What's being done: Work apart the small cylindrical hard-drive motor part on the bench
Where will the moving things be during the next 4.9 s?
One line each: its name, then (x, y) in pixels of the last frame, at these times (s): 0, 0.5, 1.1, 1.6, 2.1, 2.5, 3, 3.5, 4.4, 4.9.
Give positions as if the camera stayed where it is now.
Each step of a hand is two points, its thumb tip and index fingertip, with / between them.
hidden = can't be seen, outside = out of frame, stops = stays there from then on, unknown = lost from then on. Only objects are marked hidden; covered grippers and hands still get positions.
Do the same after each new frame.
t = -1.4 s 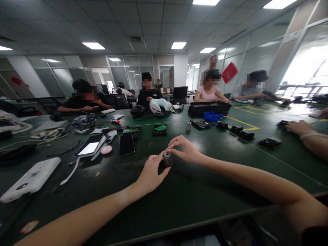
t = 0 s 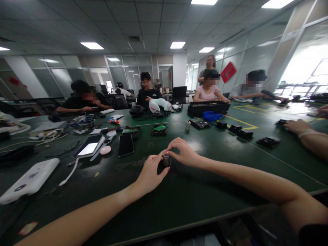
left hand: (167, 167)/(166, 151) (167, 168)/(167, 152) (167, 168)/(166, 151) (167, 168)/(166, 151) (167, 168)/(167, 153) (167, 168)/(166, 151) (167, 168)/(167, 152) (166, 165)/(166, 150) (167, 161)/(167, 152) (168, 160)/(168, 153)
right hand: (166, 153)/(167, 153) (166, 153)/(170, 154) (166, 153)/(169, 154) (167, 152)/(167, 153) (166, 153)/(169, 153) (166, 153)/(168, 154) (167, 150)/(166, 151) (174, 150)/(175, 150) (174, 149)/(173, 149) (174, 145)/(172, 146)

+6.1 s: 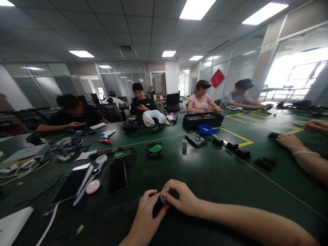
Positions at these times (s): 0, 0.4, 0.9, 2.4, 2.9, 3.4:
left hand: (164, 206)/(164, 195) (161, 206)/(166, 196) (135, 172)/(129, 164) (118, 169)/(117, 171) (121, 167)/(117, 169) (119, 181)/(110, 165)
right hand: (165, 196)/(164, 196) (165, 207)/(163, 195) (166, 203)/(162, 194) (168, 173)/(166, 177) (167, 177)/(166, 180) (166, 178)/(166, 180)

